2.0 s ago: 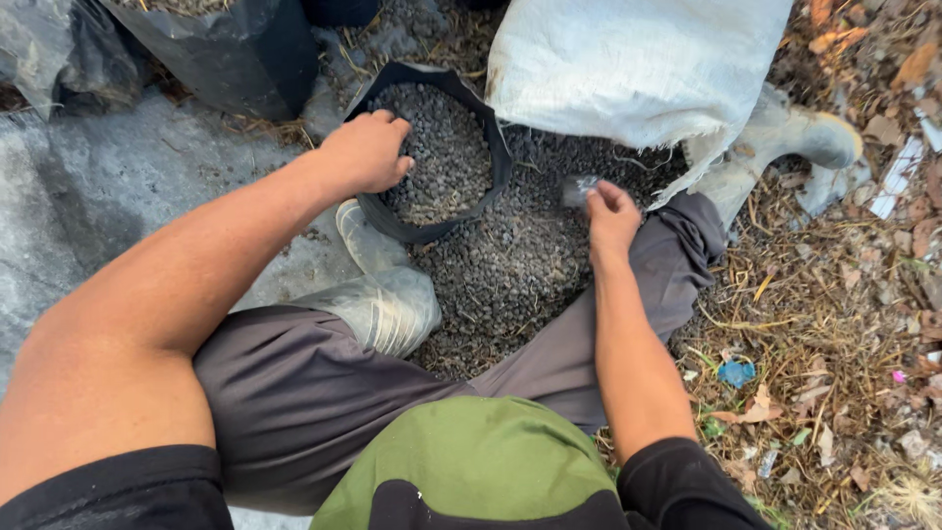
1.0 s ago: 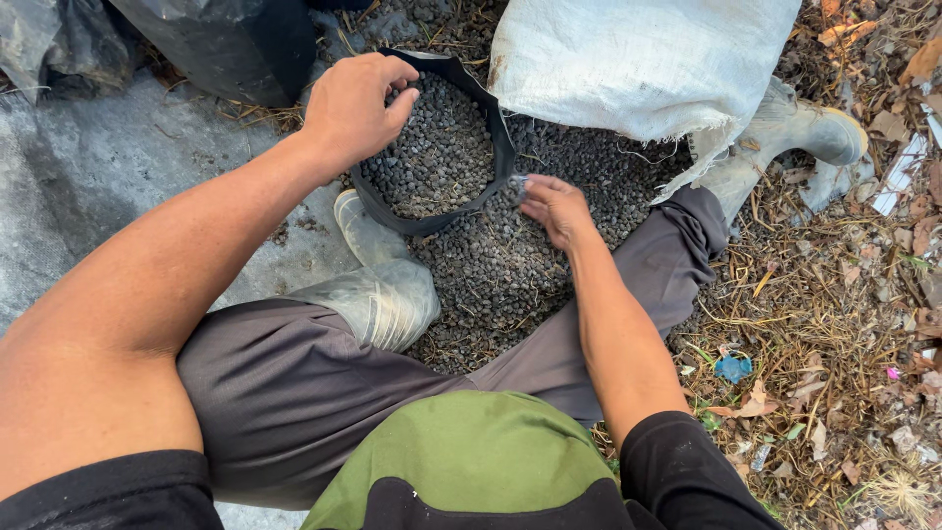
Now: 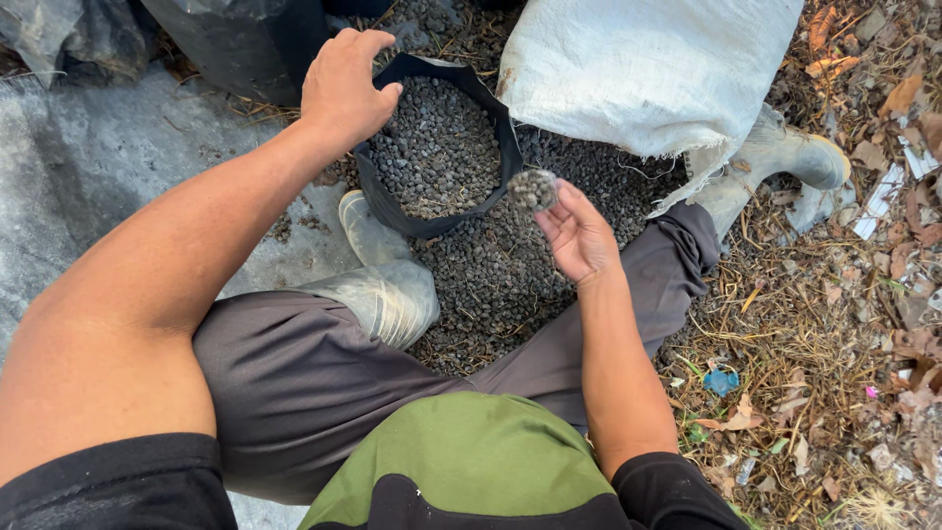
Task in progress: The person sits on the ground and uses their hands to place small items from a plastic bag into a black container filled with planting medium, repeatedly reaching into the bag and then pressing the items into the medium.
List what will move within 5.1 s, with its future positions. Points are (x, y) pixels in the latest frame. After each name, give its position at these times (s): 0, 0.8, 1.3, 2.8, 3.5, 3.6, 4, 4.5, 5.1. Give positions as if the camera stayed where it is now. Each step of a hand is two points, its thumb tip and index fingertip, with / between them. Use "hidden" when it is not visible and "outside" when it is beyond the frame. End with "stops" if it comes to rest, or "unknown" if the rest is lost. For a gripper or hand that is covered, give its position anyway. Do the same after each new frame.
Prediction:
small clear plastic cup: (533, 190) (476, 166) (582, 182) (533, 221) (519, 225) (513, 221) (504, 194) (502, 144) (429, 183)
left hand: (397, 89)/(388, 41) (367, 100)/(378, 49) (383, 99)/(382, 50) (477, 222)/(475, 219) (455, 234)/(437, 212) (435, 184)/(418, 168) (481, 238)/(450, 203) (422, 165)/(417, 158) (378, 217)/(378, 196)
right hand: (566, 194)/(556, 183) (486, 179)/(490, 159) (593, 188)/(601, 175) (543, 217)/(541, 211) (548, 221)/(536, 211) (546, 222)/(534, 210) (538, 199)/(525, 179) (531, 153)/(531, 136) (441, 187)/(443, 164)

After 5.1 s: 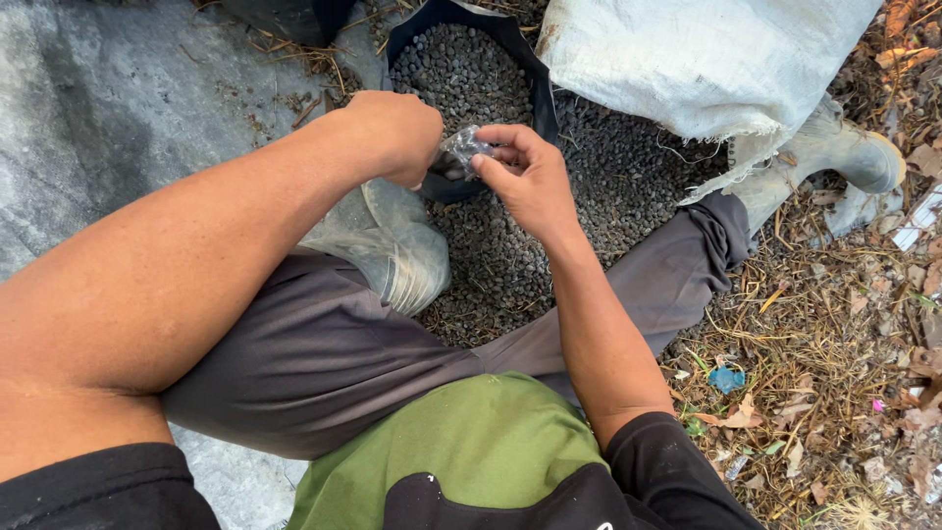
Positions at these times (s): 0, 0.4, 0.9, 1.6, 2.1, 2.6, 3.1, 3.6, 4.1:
small clear plastic cup: (464, 152) (491, 138) (584, 172) (562, 108) (560, 118) (584, 134) (560, 153) (538, 173) (535, 191)
left hand: (406, 182)/(407, 159) (400, 162)/(411, 159) (413, 162)/(429, 161) (445, 114)/(438, 102) (441, 114)/(436, 106) stops
right hand: (477, 157)/(480, 132) (498, 159)/(503, 133) (604, 175)/(609, 163) (569, 113)/(573, 103) (566, 118)/(566, 106) (594, 133)/(598, 123) (569, 150)/(570, 141) (547, 166)/(545, 158) (562, 185)/(554, 177)

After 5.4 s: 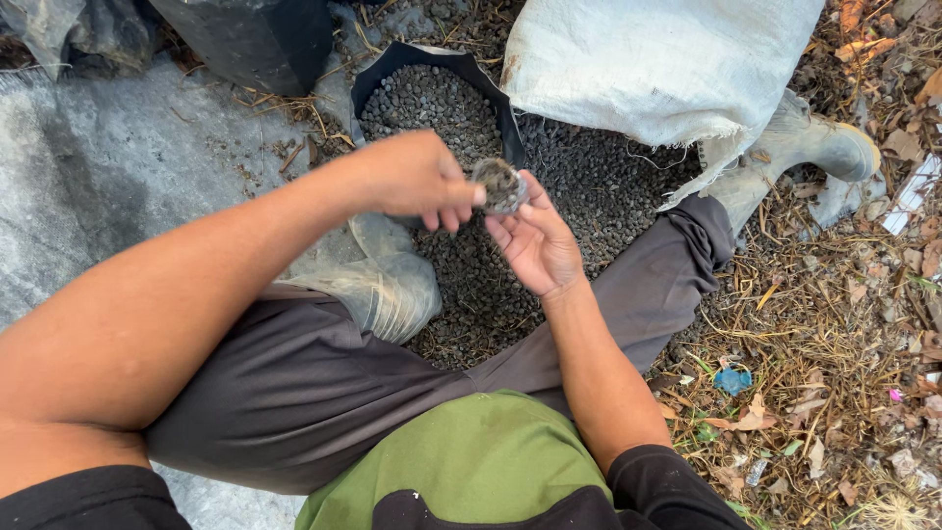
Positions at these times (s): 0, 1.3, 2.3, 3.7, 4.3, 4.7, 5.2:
small clear plastic cup: (499, 187) (456, 102) (461, 126) (562, 192) (522, 197) (536, 192) (527, 133)
left hand: (485, 196)/(463, 217) (380, 147)/(366, 126) (379, 144)/(365, 122) (383, 143)/(368, 119) (381, 145)/(367, 123) (372, 138)/(356, 115) (380, 142)/(365, 137)
right hand: (523, 207)/(522, 173) (462, 119)/(457, 84) (452, 124)/(456, 78) (568, 182)/(567, 181) (542, 185)/(532, 188) (562, 194)/(546, 188) (534, 149)/(550, 109)

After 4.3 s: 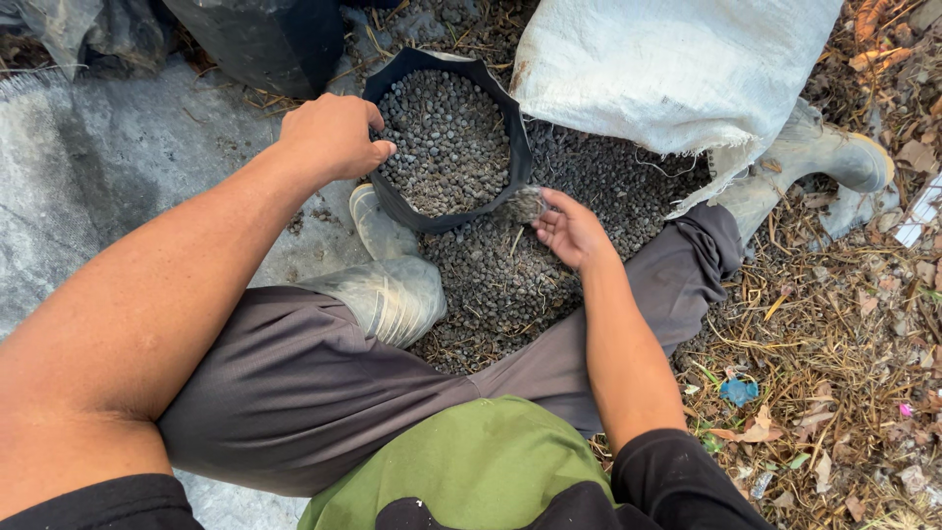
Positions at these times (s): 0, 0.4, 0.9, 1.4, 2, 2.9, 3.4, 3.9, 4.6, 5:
small clear plastic cup: (528, 205) (543, 201) (535, 143) (586, 142) (605, 191) (528, 190) (542, 199) (541, 158) (478, 166) (486, 102)
left hand: (389, 153)/(376, 131) (380, 146)/(365, 123) (388, 150)/(374, 144) stops
right hand: (549, 193)/(539, 195) (570, 203)/(553, 197) (543, 159)/(559, 119) (584, 163)/(612, 131) (610, 190)/(621, 181) (537, 182)/(530, 179) (569, 196)/(553, 195) (558, 164)/(567, 140) (481, 179)/(472, 155) (485, 121)/(484, 96)

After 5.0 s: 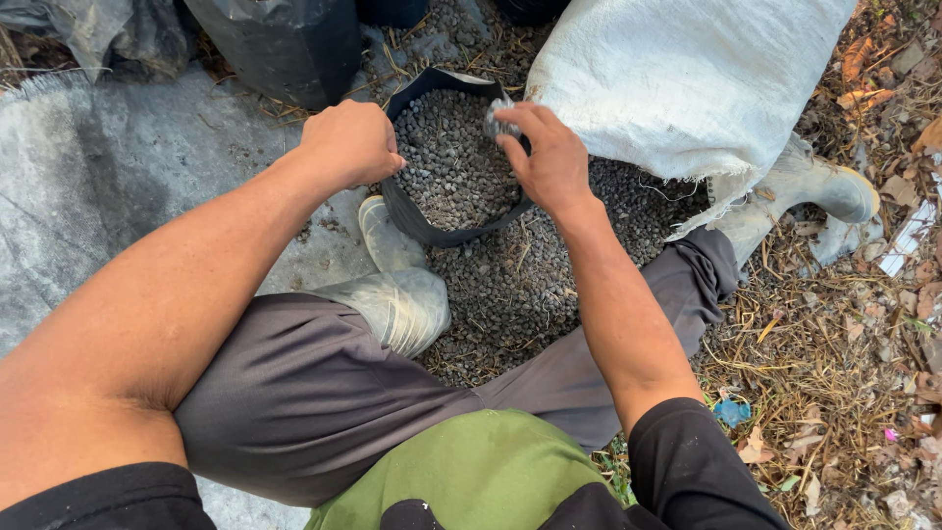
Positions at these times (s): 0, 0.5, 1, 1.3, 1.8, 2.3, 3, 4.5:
small clear plastic cup: (502, 119) (553, 151) (611, 198) (582, 199) (533, 197) (553, 203) (531, 234) (623, 203)
right hand: (499, 137)/(500, 114) (570, 160)/(577, 136) (622, 199)/(629, 198) (594, 197)/(598, 195) (537, 190)/(534, 189) (577, 205)/(559, 202) (560, 243)/(543, 237) (627, 209)/(640, 195)

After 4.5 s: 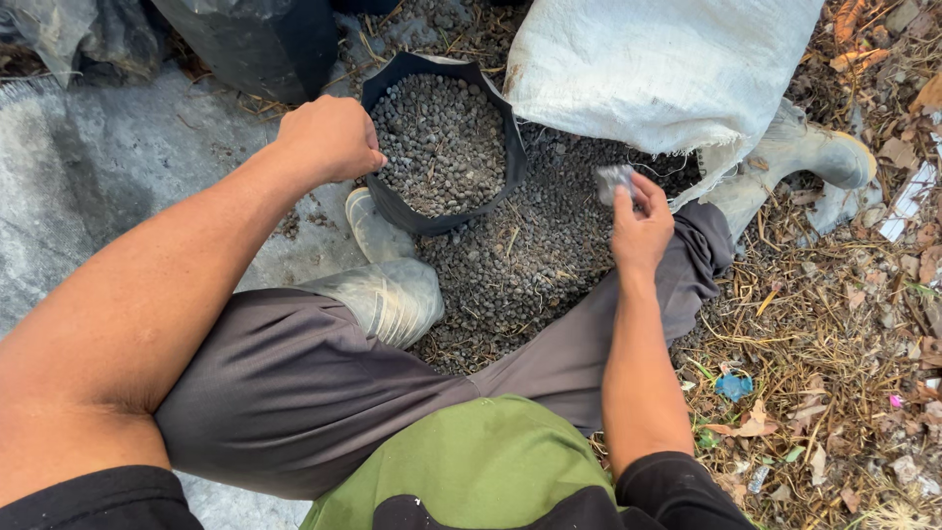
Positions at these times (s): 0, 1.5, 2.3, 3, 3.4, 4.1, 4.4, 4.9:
small clear plastic cup: (615, 184) (525, 209) (531, 150) (502, 123) (477, 154) (539, 153) (599, 199) (573, 204)
right hand: (620, 190)/(633, 174) (548, 204)/(536, 210) (550, 155)/(549, 145) (510, 145)/(518, 119) (485, 166)/(484, 146) (561, 157)/(565, 140) (609, 195)/(618, 191) (581, 202)/(585, 201)

